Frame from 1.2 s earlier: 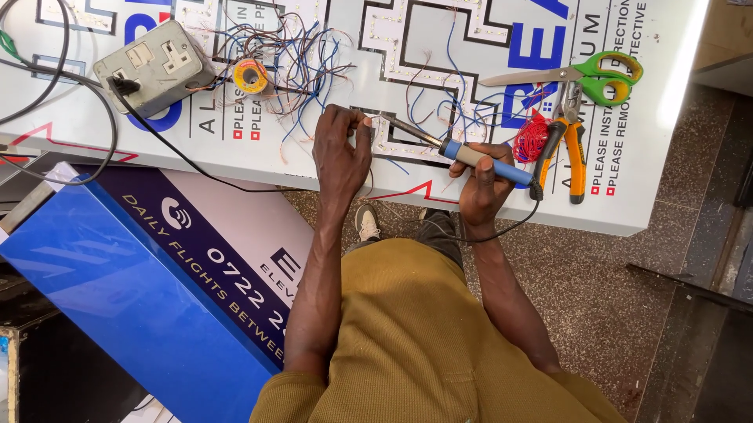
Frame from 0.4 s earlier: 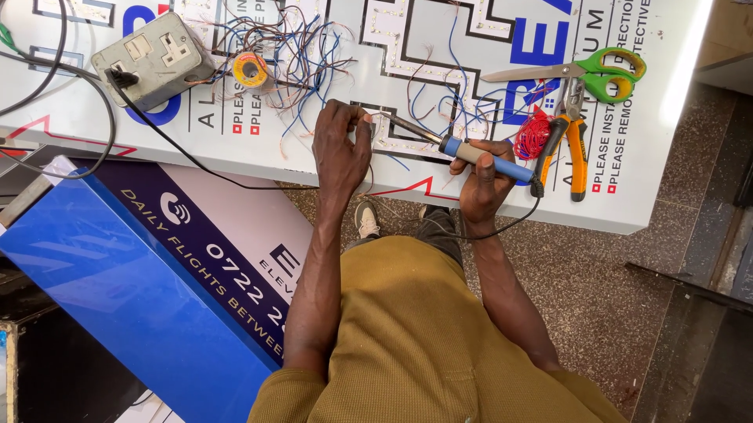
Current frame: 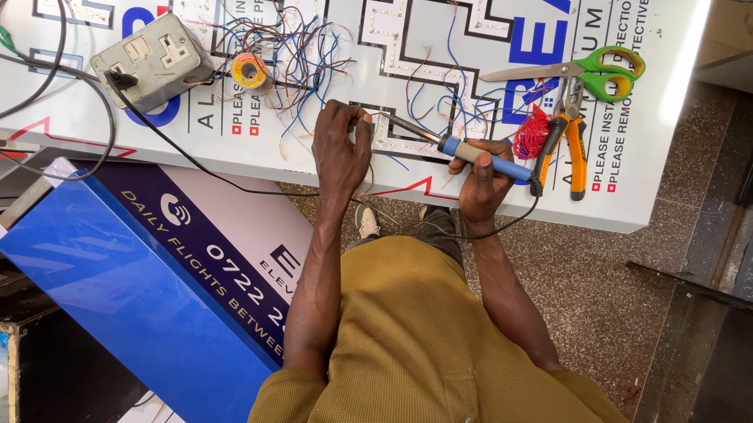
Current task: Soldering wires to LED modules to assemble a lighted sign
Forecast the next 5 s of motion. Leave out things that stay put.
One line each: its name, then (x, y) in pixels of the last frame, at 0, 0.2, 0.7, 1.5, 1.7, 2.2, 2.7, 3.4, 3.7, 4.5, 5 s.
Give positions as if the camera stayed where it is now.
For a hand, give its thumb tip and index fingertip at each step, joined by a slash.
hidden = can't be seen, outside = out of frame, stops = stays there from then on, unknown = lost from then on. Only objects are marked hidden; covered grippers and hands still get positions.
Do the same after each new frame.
blue-handled soldering iron: (461, 149) (461, 149) (460, 148) (465, 147) (466, 147) (467, 146) (469, 145) (470, 140) (479, 135) (491, 132) (483, 133)
thin piece of solder wire: (372, 169) (372, 170) (372, 169) (368, 168) (364, 166) (349, 165) (330, 163) (347, 154) (363, 134) (416, 73) (374, 141)
left hand: (365, 114)/(365, 120) (363, 113)/(365, 120) (362, 114)/(365, 119) (366, 115)/(367, 122) (362, 114)/(364, 118) (363, 132)/(358, 129) (281, 104)/(279, 104) (335, 53)/(330, 49) (384, 108)/(389, 103) (384, 88)/(388, 85) (358, 120)/(360, 115)
right hand: (489, 153)/(472, 145) (487, 152)/(471, 144) (485, 151)/(470, 142) (493, 153)/(476, 143) (496, 153)/(477, 142) (499, 153)/(481, 142) (502, 153)/(484, 140) (499, 150)/(486, 139) (509, 154)/(495, 131) (512, 158)/(505, 128) (508, 156)/(498, 128)

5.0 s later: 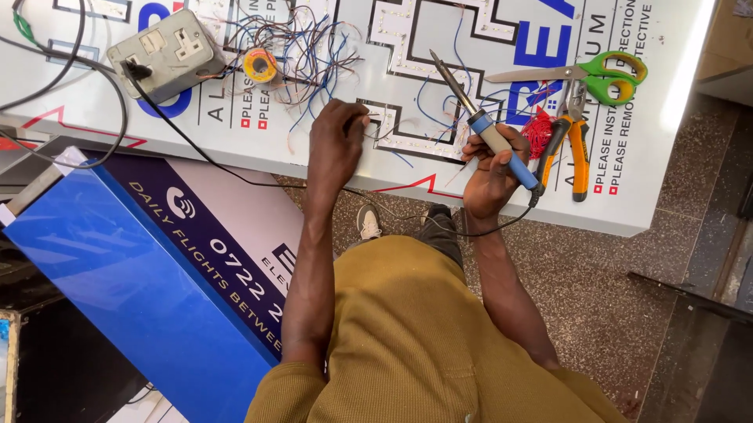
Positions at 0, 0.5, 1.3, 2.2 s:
blue-handled soldering iron: (487, 132) (465, 145) (460, 144) (458, 143)
right hand: (511, 154)/(501, 127) (493, 153)/(475, 137) (486, 150)/(468, 138) (481, 149)/(464, 136)

